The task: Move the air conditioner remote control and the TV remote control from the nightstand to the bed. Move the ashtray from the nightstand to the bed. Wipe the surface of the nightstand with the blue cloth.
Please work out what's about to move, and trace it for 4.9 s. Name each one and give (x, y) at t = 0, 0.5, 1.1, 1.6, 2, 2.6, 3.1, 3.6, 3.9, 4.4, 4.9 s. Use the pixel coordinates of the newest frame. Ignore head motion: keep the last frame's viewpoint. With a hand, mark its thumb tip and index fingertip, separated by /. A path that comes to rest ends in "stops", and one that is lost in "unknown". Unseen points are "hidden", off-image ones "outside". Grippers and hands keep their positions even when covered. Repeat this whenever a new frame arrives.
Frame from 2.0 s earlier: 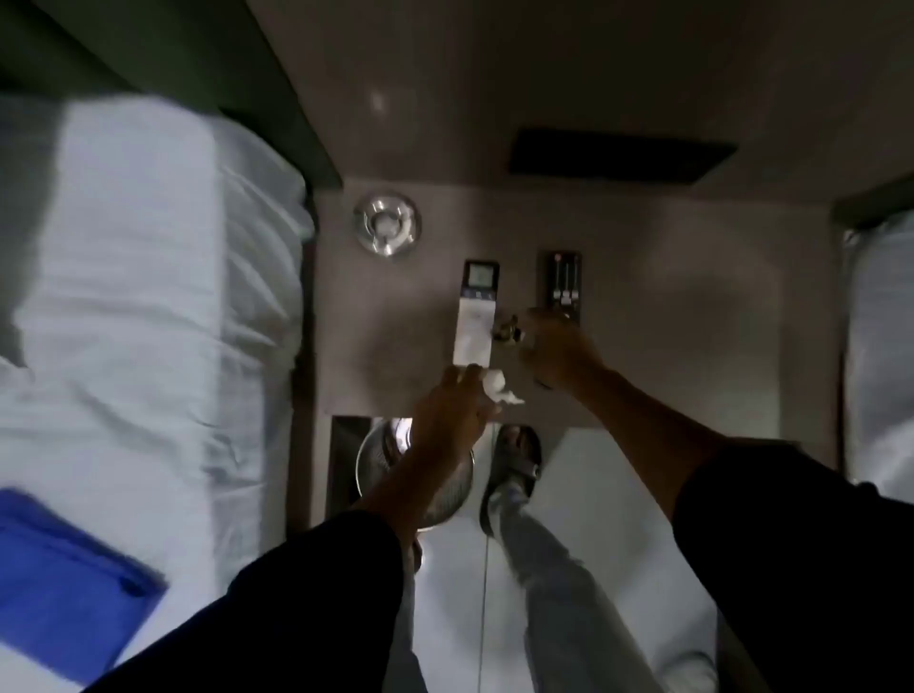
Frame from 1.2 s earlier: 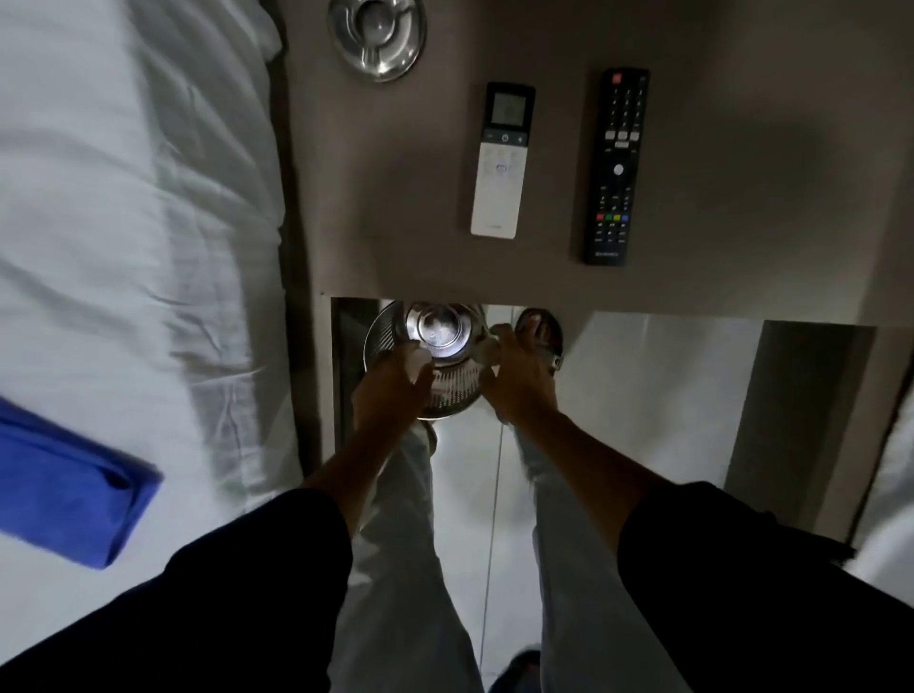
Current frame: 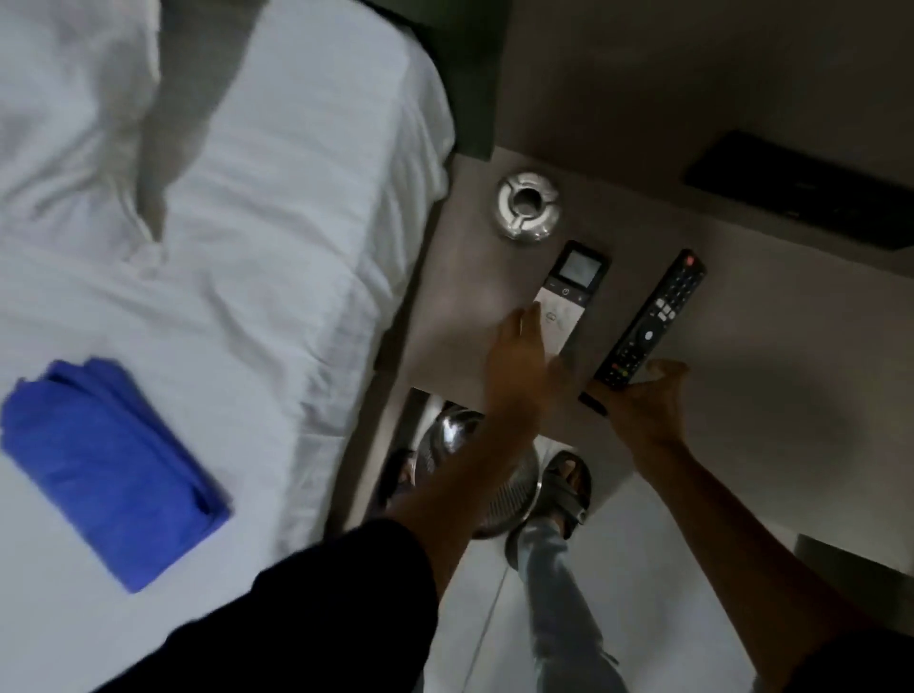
white air conditioner remote: (563, 302) (147, 226) (155, 240) stops
black TV remote: (648, 329) (264, 122) (261, 137) stops
round metal ashtray: (527, 206) (527, 206) (514, 201) (498, 198) (236, 295) (226, 300) stops
blue cloth: (114, 469) (114, 469) (114, 469) (114, 469) (114, 469) (147, 458) (562, 426) (637, 382) (713, 415) (911, 449) (710, 295)
left hand: (561, 346)/(528, 299) (167, 284)/(111, 235) (470, 270)/(471, 236) (475, 223)/(461, 197) (196, 344)/(156, 299) (39, 442)/(25, 432) (544, 404)/(523, 361) (596, 322)/(593, 288) (671, 326)/(670, 292) (696, 339)/(687, 299) (609, 324)/(603, 288)
right hand: (572, 377)/(636, 360) (213, 221)/(271, 157) (526, 217)/(553, 210) (492, 193)/(511, 207) (232, 305)/(265, 272) (109, 498)/(163, 500) (579, 475)/(597, 464) (627, 360)/(665, 336) (707, 388)/(754, 371) outside (691, 267)/(739, 249)

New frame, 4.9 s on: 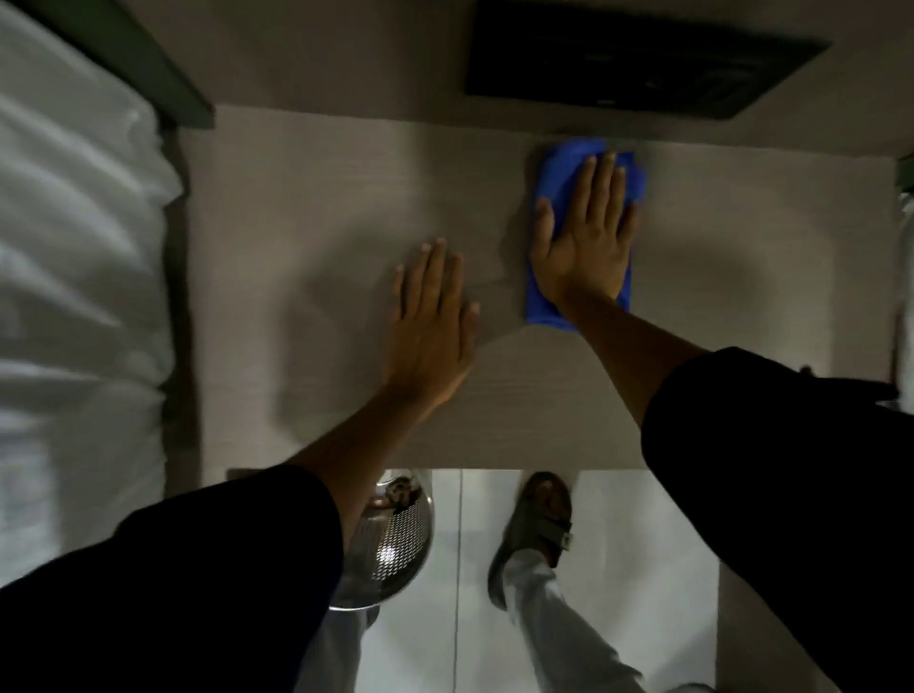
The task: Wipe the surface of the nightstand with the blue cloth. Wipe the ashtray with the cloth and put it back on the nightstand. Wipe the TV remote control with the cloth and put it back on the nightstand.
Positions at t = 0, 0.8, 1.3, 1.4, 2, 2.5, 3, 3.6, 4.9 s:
black TV remote: outside outside outside outside outside outside outside (221, 413) (541, 295)
round metal ashtray: outside outside outside outside (222, 265) (290, 183) stops
blue cloth: (583, 231) (413, 383) (222, 491) (181, 463) (240, 326) (442, 386) (327, 368) (323, 171) (635, 423)
left hand: (471, 303)/(453, 260) outside outside outside (173, 374)/(182, 334) (271, 200)/(279, 199) outside (209, 397)/(226, 357) (528, 340)/(516, 328)
right hand: (545, 206)/(595, 167) (366, 414)/(373, 343) (201, 459)/(191, 436) (143, 460)/(167, 394) (186, 407)/(155, 330) (481, 329)/(480, 307) (355, 337)/(323, 316) (335, 205)/(324, 138) (674, 372)/(669, 345)

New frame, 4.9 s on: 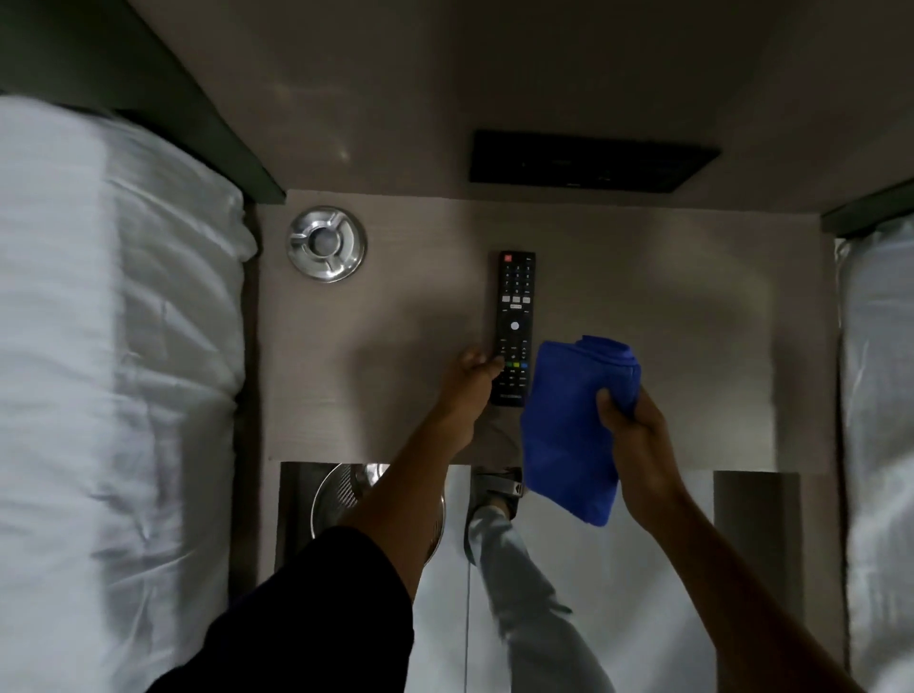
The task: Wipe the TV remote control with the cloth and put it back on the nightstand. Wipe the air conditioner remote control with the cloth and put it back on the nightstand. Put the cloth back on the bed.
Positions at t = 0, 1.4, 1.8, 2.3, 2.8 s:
white air conditioner remote: hidden (261, 327) (406, 345) (426, 333) (426, 333)
blue cloth: (577, 426) (237, 366) (473, 451) (339, 457) outside
left hand: (502, 365)/(495, 355) (239, 378)/(280, 355) (382, 359)/(395, 368) (269, 386)/(343, 391) outside
right hand: (602, 387)/(596, 367) (273, 415)/(242, 370) (481, 413)/(472, 398) (322, 423)/(341, 395) outside

